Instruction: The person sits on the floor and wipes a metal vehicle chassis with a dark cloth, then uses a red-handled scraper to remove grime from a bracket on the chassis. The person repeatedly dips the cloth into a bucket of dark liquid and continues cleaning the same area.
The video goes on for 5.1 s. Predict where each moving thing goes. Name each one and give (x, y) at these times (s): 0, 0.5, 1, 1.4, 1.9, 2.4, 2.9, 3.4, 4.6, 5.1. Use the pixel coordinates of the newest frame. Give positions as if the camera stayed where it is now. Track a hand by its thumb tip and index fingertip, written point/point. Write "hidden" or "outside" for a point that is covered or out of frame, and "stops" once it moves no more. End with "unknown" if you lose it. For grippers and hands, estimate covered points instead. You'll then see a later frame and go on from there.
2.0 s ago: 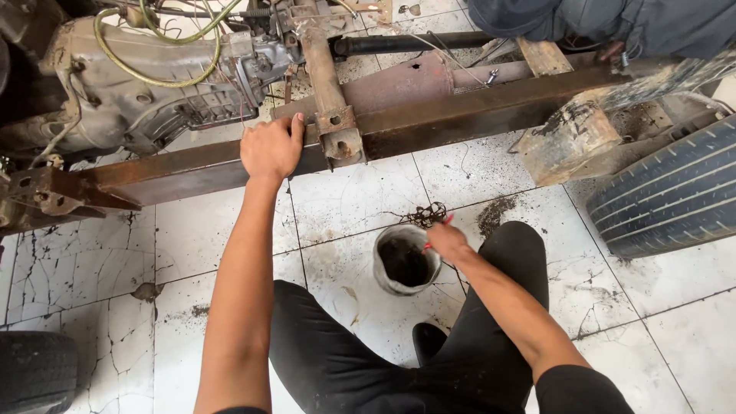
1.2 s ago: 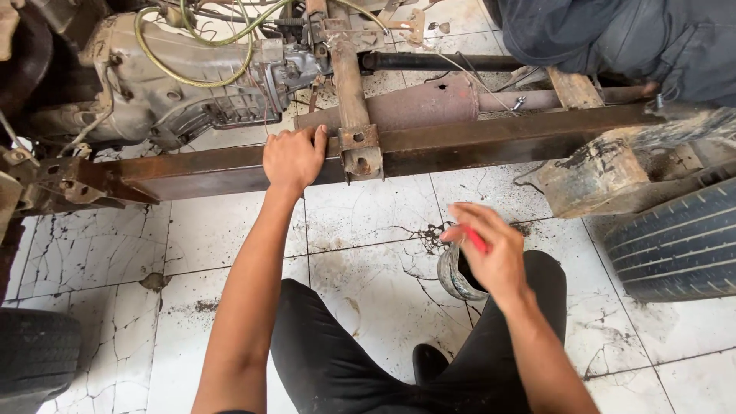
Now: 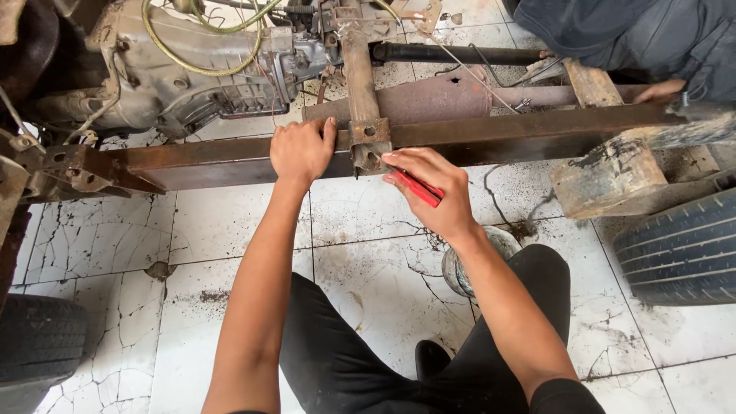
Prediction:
red-handled scraper knife: (412, 184) (396, 209) (387, 222) (395, 216) (398, 212) (399, 211) (407, 222) (405, 220) (412, 225) (408, 219)
right hand: (388, 180)/(385, 156) (382, 195)/(377, 177) (378, 203)/(375, 186) (392, 206)/(385, 183) (388, 205)/(384, 182) (391, 203)/(386, 179) (391, 207)/(389, 189) (387, 204)/(386, 188) (395, 209)/(392, 194) (387, 202)/(388, 187)

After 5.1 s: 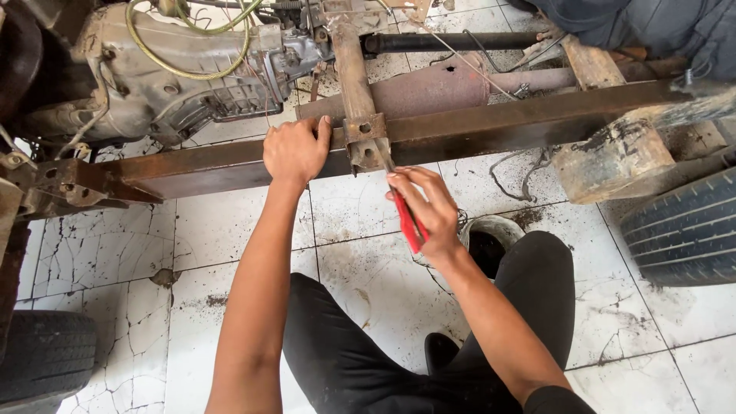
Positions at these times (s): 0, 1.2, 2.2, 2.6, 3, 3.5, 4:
red-handled scraper knife: (404, 213) (401, 214) (404, 221) (390, 219) (395, 227) (391, 212) (392, 209)
right hand: (382, 196)/(381, 182) (383, 200)/(379, 185) (387, 195)/(385, 183) (380, 197)/(377, 182) (388, 213)/(374, 194) stops

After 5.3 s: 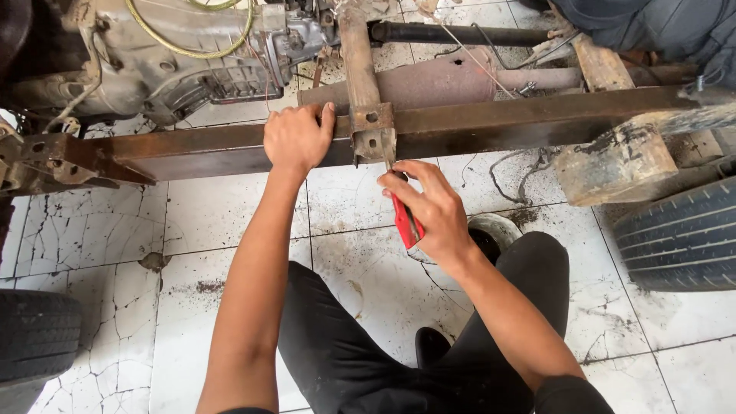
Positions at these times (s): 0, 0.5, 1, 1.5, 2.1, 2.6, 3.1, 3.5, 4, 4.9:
red-handled scraper knife: (401, 212) (399, 226) (400, 208) (422, 190) (410, 193) (400, 203) (396, 215) (405, 198) (410, 203) (413, 183)
right hand: (394, 206)/(381, 183) (384, 196)/(381, 179) (388, 189)/(379, 172) (397, 184)/(383, 161) (399, 186)/(381, 171) (398, 206)/(377, 180) (383, 192)/(373, 175) (392, 189)/(380, 175) (406, 191)/(380, 179) (394, 177)/(376, 169)

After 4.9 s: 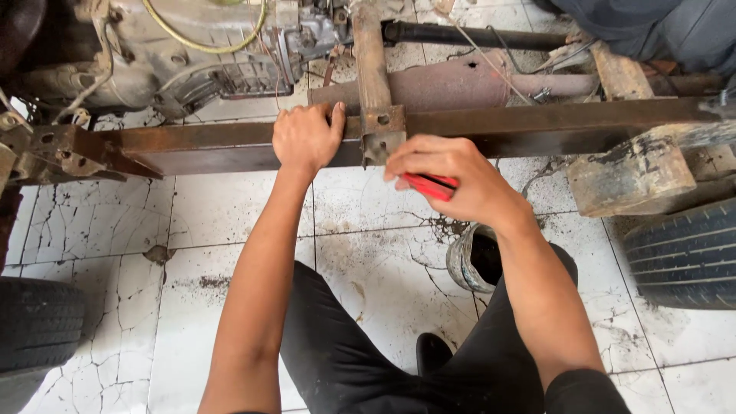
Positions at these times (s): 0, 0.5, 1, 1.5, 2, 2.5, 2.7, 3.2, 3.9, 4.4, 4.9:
red-handled scraper knife: (425, 184) (447, 174) (387, 224) (394, 217) (402, 198) (414, 198) (423, 195) (429, 188) (410, 208) (412, 194) (407, 212)
right hand: (405, 177)/(388, 169) (405, 177)/(405, 167) (367, 190)/(373, 187) (372, 184)/(380, 180) (378, 179)/(386, 174) (390, 178)/(397, 171) (394, 172)/(400, 166) (396, 167)/(402, 161) (384, 178)/(392, 173) stops

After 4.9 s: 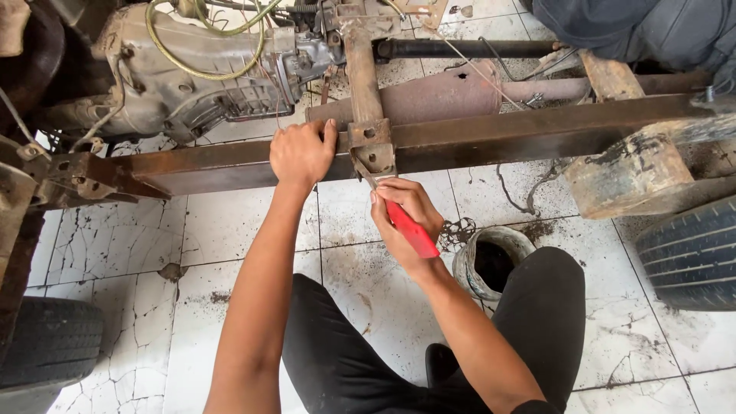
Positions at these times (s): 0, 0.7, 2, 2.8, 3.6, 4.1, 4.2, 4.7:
red-handled scraper knife: (399, 219) (438, 183) (407, 213) (416, 192) (423, 184) (402, 173) (419, 169) (411, 169)
right hand: (376, 185)/(385, 181) (400, 167)/(411, 166) (382, 199)/(380, 182) (381, 182)/(384, 166) (388, 176)/(389, 160) (378, 170)/(380, 153) (380, 173)/(383, 159) (374, 172)/(377, 157)

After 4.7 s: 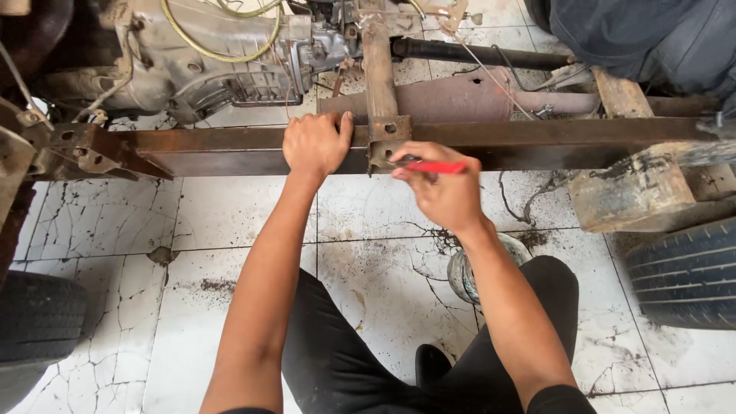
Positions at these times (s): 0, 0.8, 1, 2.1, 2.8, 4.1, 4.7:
red-handled scraper knife: (428, 167) (454, 175) (437, 194) (413, 221) (415, 231) (452, 195) (436, 205)
right hand: (390, 167)/(395, 152) (412, 171)/(414, 157) (415, 178)/(413, 164) (402, 196)/(410, 178) (402, 200)/(402, 189) (429, 184)/(436, 171) (419, 180)/(425, 169)

